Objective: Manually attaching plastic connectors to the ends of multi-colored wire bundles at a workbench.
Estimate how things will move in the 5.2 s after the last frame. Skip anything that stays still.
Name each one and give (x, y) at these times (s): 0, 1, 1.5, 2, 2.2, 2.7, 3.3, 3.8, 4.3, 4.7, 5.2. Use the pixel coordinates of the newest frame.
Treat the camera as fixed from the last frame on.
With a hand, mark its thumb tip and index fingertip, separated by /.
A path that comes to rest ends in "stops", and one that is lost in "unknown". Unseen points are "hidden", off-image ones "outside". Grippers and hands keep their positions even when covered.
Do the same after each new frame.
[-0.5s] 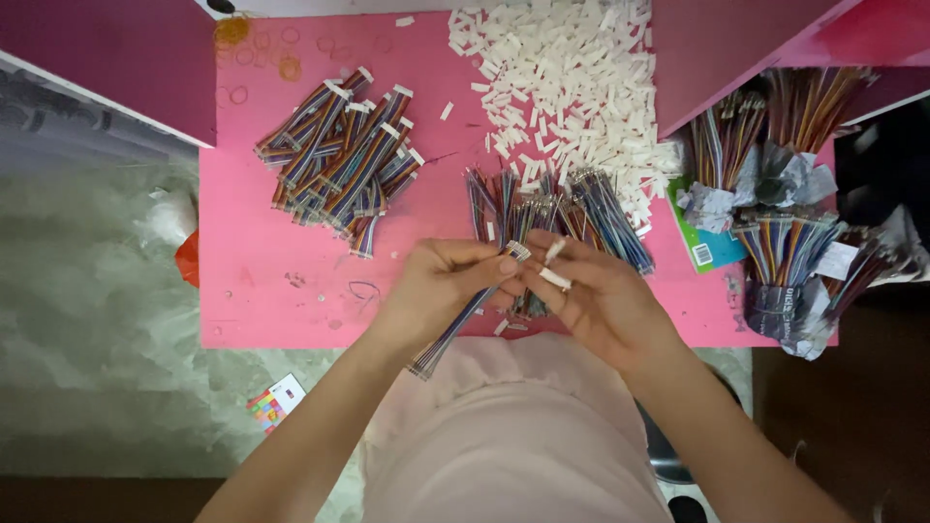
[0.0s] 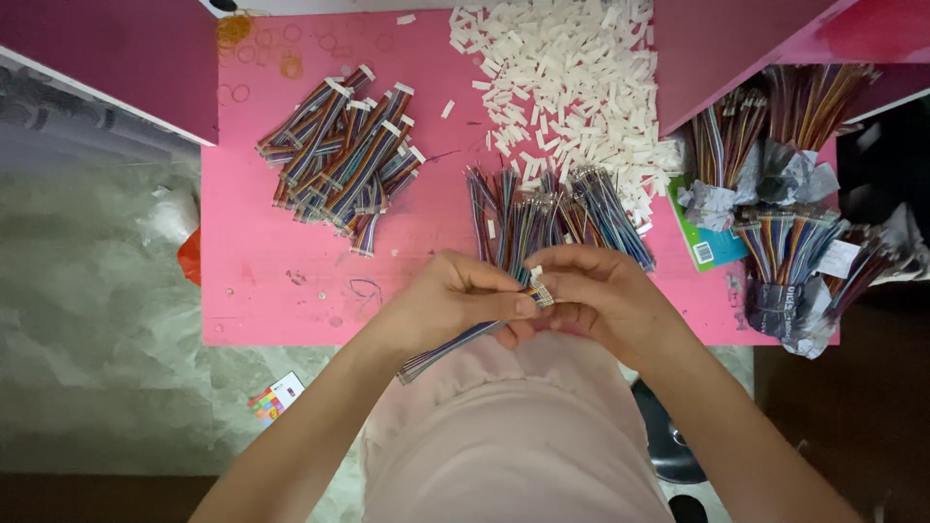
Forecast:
multi-colored ribbon wire: (471, 333) (459, 325) (455, 321) (460, 323) (452, 323) (458, 320) (461, 318) (463, 305) (465, 303) (465, 301) (361, 181)
white plastic connector: (545, 293) (548, 294) (546, 291) (543, 287) (532, 303) (539, 292) (531, 292) (530, 278) (535, 272) (522, 270) (394, 142)
white plastic connector: (536, 272) hidden hidden hidden hidden hidden hidden hidden hidden hidden (586, 270)
left hand: (528, 301)/(535, 309) (521, 306)/(527, 316) (523, 302)/(521, 311) (526, 297)/(520, 308) (521, 315)/(522, 324) (514, 296)/(520, 309) (509, 306)/(500, 304) (505, 297)/(502, 313) (520, 287)/(513, 315) (508, 293)/(494, 301) (447, 238)/(438, 227)
right hand: (553, 280)/(532, 266) (564, 285)/(536, 279) (563, 294)/(544, 278) (550, 290)/(541, 284) (543, 307)/(533, 301) (551, 295)/(543, 283) (544, 296)/(535, 284) (540, 284)/(530, 276) (549, 275)/(539, 264) (535, 271)/(524, 263) (578, 230)/(562, 230)

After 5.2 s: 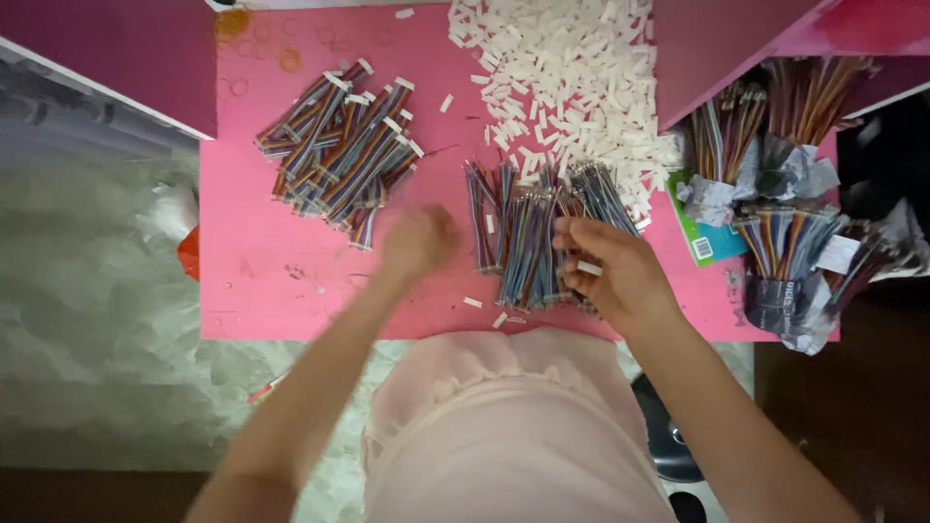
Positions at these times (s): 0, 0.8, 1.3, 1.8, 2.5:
white plastic connector: (589, 269) (530, 306) hidden hidden hidden
multi-colored ribbon wire: hidden (495, 235) (514, 232) (486, 234) (498, 320)
left hand: (450, 236)/(441, 226) (497, 254)/(484, 262) (505, 264)/(539, 253) (481, 187)/(499, 190) (538, 271)/(542, 287)
right hand: (581, 229)/(565, 229) (505, 275)/(503, 299) (524, 281)/(513, 298) (512, 320)/(517, 339) (561, 235)/(534, 254)

